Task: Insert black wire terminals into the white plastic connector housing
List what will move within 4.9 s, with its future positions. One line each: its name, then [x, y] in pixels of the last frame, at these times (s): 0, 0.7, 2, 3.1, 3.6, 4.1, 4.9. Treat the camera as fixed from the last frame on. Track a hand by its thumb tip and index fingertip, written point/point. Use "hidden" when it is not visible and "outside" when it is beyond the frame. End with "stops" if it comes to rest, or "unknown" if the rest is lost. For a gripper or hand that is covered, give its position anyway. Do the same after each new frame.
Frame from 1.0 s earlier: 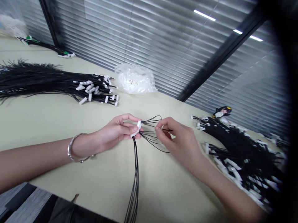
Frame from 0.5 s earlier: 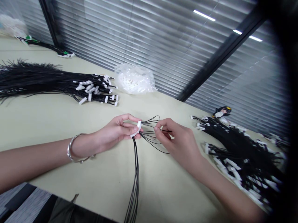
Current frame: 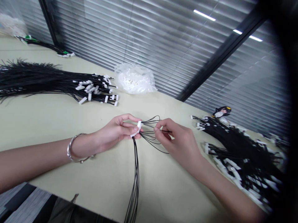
right hand: [158, 130]/[158, 129] [156, 132]/[155, 131] [164, 118]/[172, 104] [150, 167]/[149, 167] unknown

